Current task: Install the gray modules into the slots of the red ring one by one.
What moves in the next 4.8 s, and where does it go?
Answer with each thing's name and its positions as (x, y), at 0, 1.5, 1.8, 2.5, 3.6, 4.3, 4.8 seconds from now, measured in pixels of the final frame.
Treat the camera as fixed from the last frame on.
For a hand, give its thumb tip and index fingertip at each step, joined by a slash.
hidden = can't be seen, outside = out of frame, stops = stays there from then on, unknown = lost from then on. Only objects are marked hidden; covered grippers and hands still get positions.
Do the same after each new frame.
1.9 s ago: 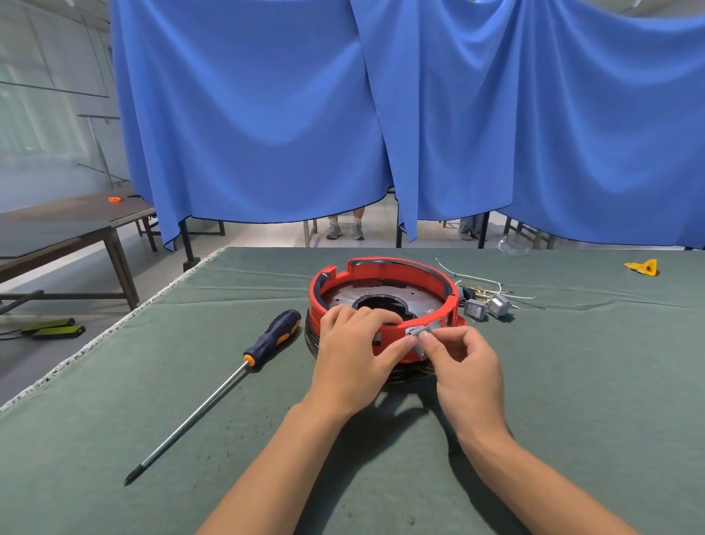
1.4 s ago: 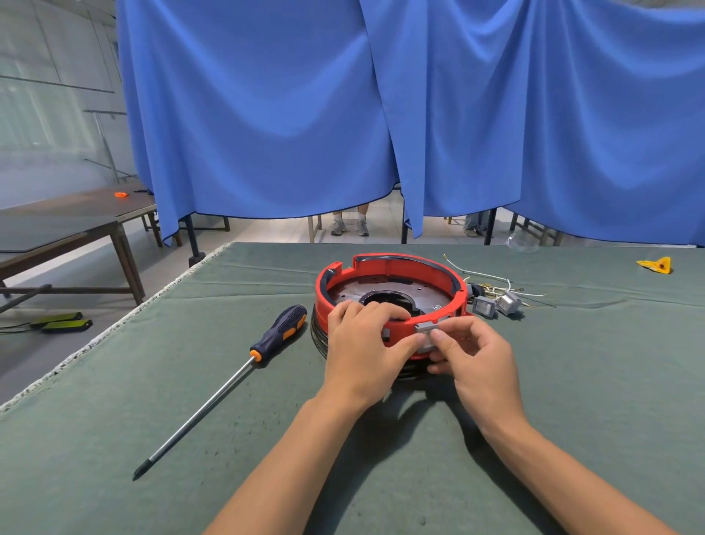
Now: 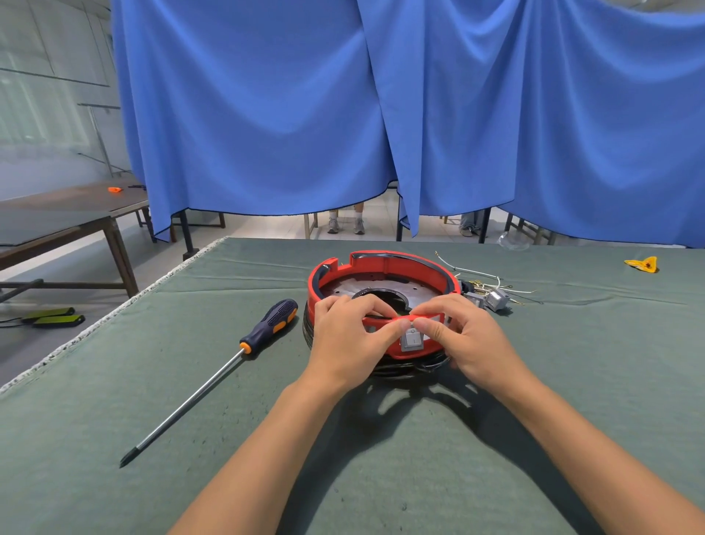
gray square switch module: (411, 339) (406, 335) (405, 335) (400, 328) (393, 336) stops
gray square switch module: (475, 301) (475, 301) (475, 301) (469, 300) (424, 330) (437, 322) (417, 331)
left hand: (410, 315)/(399, 320) (398, 342)/(393, 312) (409, 338)/(399, 316) (407, 323)/(388, 313) (413, 344)/(421, 306) (406, 331)/(404, 312) (396, 337)/(390, 312)
right hand: (413, 319)/(407, 314) (413, 347)/(406, 316) (415, 341)/(403, 316) (464, 303)/(476, 298) (415, 329)/(400, 316) (434, 334)/(420, 322) (401, 343)/(425, 339)

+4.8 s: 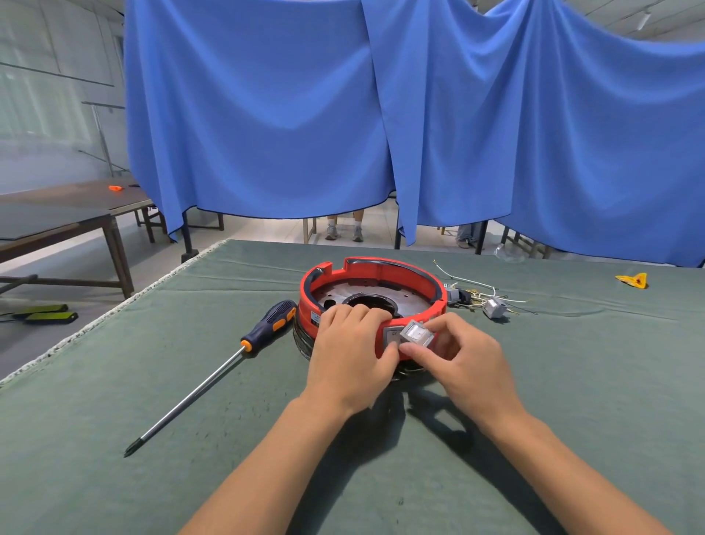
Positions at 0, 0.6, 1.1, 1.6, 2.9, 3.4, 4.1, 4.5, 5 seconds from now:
gray square switch module: (392, 336) (392, 339) (380, 343) (379, 346) hidden (379, 347) hidden hidden hidden
gray square switch module: (416, 334) (420, 338) (412, 344) (409, 350) (408, 349) (407, 346) (410, 343) (413, 331) (408, 328)
left hand: (396, 339)/(390, 316) (400, 331)/(403, 309) (408, 329)/(396, 326) (413, 332)/(399, 329) (403, 331)/(388, 332) (401, 357)/(390, 328) (405, 338)/(395, 329) (404, 328)/(411, 319) (406, 331)/(406, 320)
right hand: (400, 346)/(424, 342) (405, 341)/(436, 343) (409, 339)/(420, 334) (423, 332)/(412, 323) (412, 327)/(409, 325) (416, 357)/(409, 325) (424, 349)/(416, 314) (497, 317)/(511, 305) (478, 305)/(479, 296)

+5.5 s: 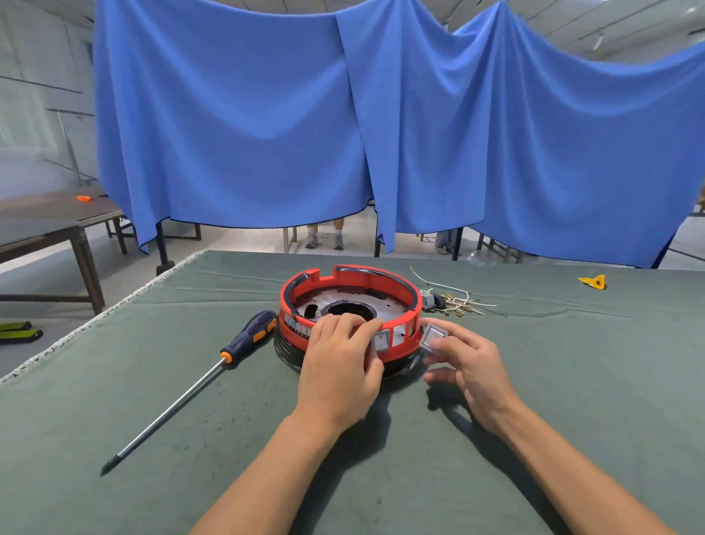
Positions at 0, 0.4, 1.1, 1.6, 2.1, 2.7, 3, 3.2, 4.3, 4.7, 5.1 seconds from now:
gray square switch module: (381, 341) (378, 343) (378, 343) (377, 344) (379, 344) (378, 344) (379, 345) (378, 346) (369, 342) (360, 342) (363, 346)
gray square switch module: (433, 339) (425, 347) (407, 344) (406, 349) (411, 349) (412, 339) (407, 343) (405, 343) (394, 339) (386, 340) (388, 340)
left hand: (372, 354)/(375, 326) (370, 355)/(375, 321) (354, 349)/(356, 324) (357, 350)/(358, 323) (359, 351)/(358, 323) (375, 365)/(375, 324) (377, 362)/(377, 323) (377, 361)/(377, 324) (391, 330)/(373, 330) (384, 328)/(367, 331) (382, 349)/(372, 329)
right hand: (429, 343)/(417, 323) (430, 339)/(405, 333) (416, 339)/(403, 348) (409, 359)/(409, 341) (404, 351)/(416, 348) (403, 346)/(414, 340) (402, 356)/(414, 349) (402, 352)/(415, 349) (399, 328)/(393, 308) (390, 328)/(389, 325) (401, 352)/(388, 320)

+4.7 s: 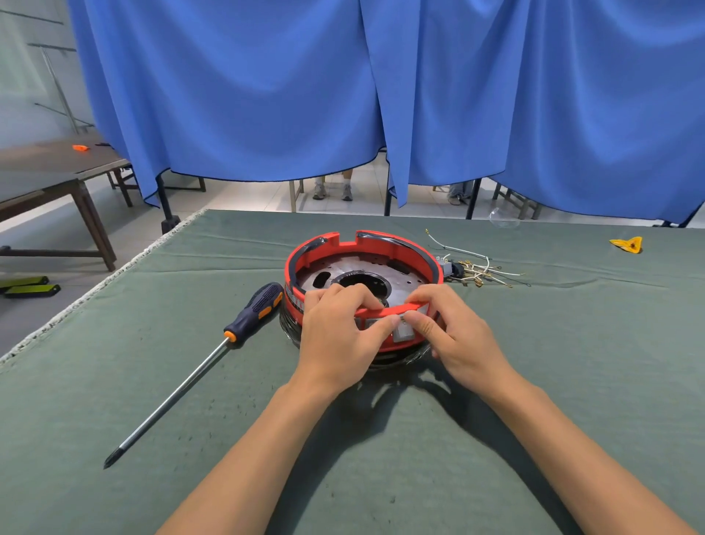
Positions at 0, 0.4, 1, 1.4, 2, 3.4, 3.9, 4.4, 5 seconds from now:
gray square switch module: (372, 324) (376, 330) (376, 330) (367, 323) (354, 313) (355, 319) hidden hidden hidden
gray square switch module: (402, 328) (404, 327) (404, 327) (380, 313) (380, 311) (380, 319) stops
gray square switch module: (445, 267) (445, 267) (445, 267) (445, 267) (443, 267) (458, 321) (451, 310) (412, 317) (406, 327)
left hand: (400, 312)/(380, 313) (397, 334)/(386, 311) (400, 326)/(385, 313) (376, 309)/(369, 295) (363, 314)/(367, 292) (362, 328)/(367, 296) (370, 339)/(371, 297) (389, 342)/(391, 300) (384, 335)/(383, 302)
right hand: (405, 310)/(404, 306) (418, 336)/(404, 302) (412, 331)/(402, 302) (454, 308)/(458, 284) (432, 262)/(444, 250) (454, 318)/(433, 308) (443, 308)/(445, 300) (409, 335)/(423, 315) (406, 340)/(411, 322)

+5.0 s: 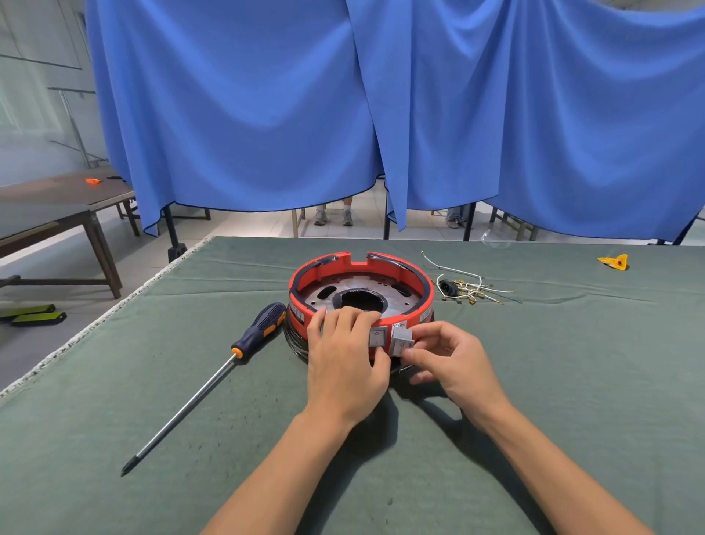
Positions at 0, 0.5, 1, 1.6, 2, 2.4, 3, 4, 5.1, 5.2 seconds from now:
red ring housing with black base: (360, 307) (361, 306) (360, 309) (361, 309) (363, 311) (365, 311) (364, 314) (388, 344) (379, 327) (367, 326)
gray square switch module: hidden hidden hidden hidden hidden hidden hidden (364, 375) (305, 316) (308, 306)
gray square switch module: hidden hidden hidden hidden hidden hidden (353, 341) (341, 369) (312, 301) (309, 296)
gray square switch module: (378, 336) (377, 337) (376, 336) (375, 339) (372, 339) (374, 340) (373, 338) hidden hidden (313, 288)
gray square switch module: (401, 340) (402, 335) (401, 333) (402, 337) (400, 341) (399, 337) (398, 337) hidden hidden (321, 284)
left hand: (381, 348)/(379, 318) (398, 328)/(382, 316) (398, 327)/(380, 315) (398, 327)/(381, 319) (394, 326)/(380, 323) (389, 334)/(380, 324) (382, 342)/(381, 321) (342, 334)/(360, 353) (384, 311)/(378, 334) (398, 318)/(395, 331)
right hand: (401, 353)/(405, 335) (402, 340)/(411, 333) (405, 338)/(405, 324) (406, 324)/(405, 302) (404, 321)/(402, 311) (399, 321)/(401, 316) (408, 342)/(400, 311) (469, 324)/(444, 305) (454, 305)/(453, 296) (442, 310)/(438, 301)

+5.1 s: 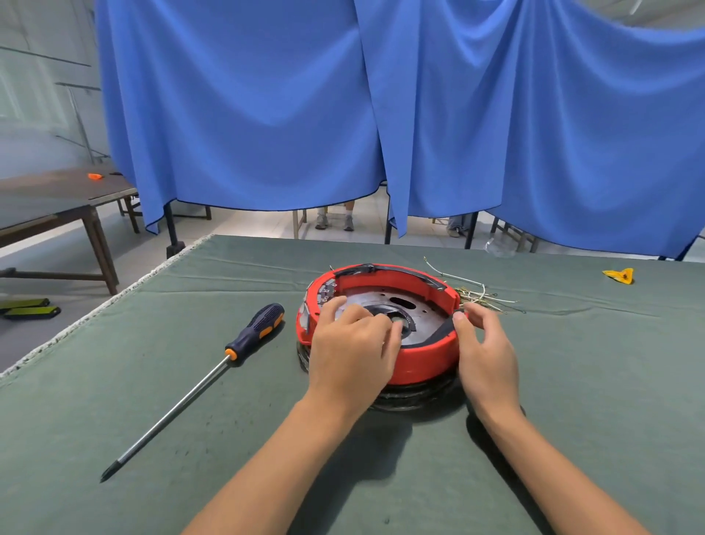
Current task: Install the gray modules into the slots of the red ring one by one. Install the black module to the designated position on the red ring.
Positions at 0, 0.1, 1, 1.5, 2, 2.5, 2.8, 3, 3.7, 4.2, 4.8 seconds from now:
red ring housing with black base: (380, 332) (368, 331) (345, 313) (348, 306) (358, 318) stops
gray square switch module: (303, 318) (306, 307) (286, 288) (295, 280) (305, 282) stops
gray square switch module: (311, 303) (309, 297) (294, 280) (301, 274) (315, 277) stops
gray square switch module: hidden (313, 290) (303, 274) (310, 269) (327, 272) stops
gray square switch module: hidden (321, 285) (314, 270) (321, 266) (340, 270) stops
black socket module: (453, 295) (453, 295) (451, 294) (442, 293) (441, 325) (439, 315) (432, 315) (431, 317) (427, 320) (442, 320) (446, 322)
left hand: (386, 316)/(378, 339) (401, 324)/(397, 337) (386, 312)/(373, 324) (384, 305)/(372, 317) (373, 309)/(354, 337) (384, 338)/(381, 333) (385, 339)/(382, 331) (385, 339)/(383, 330) (386, 338)/(384, 330) (386, 337)/(383, 328) (391, 326)/(383, 330)
right hand: (458, 313)/(457, 303) (446, 317)/(441, 308) (447, 294)/(455, 282) (443, 293)/(433, 287) (446, 324)/(443, 318) (435, 333)/(434, 305) (421, 327)/(431, 304) (418, 328)/(429, 306) (419, 321)/(415, 318) (438, 311)/(427, 320) (442, 301)/(432, 314)

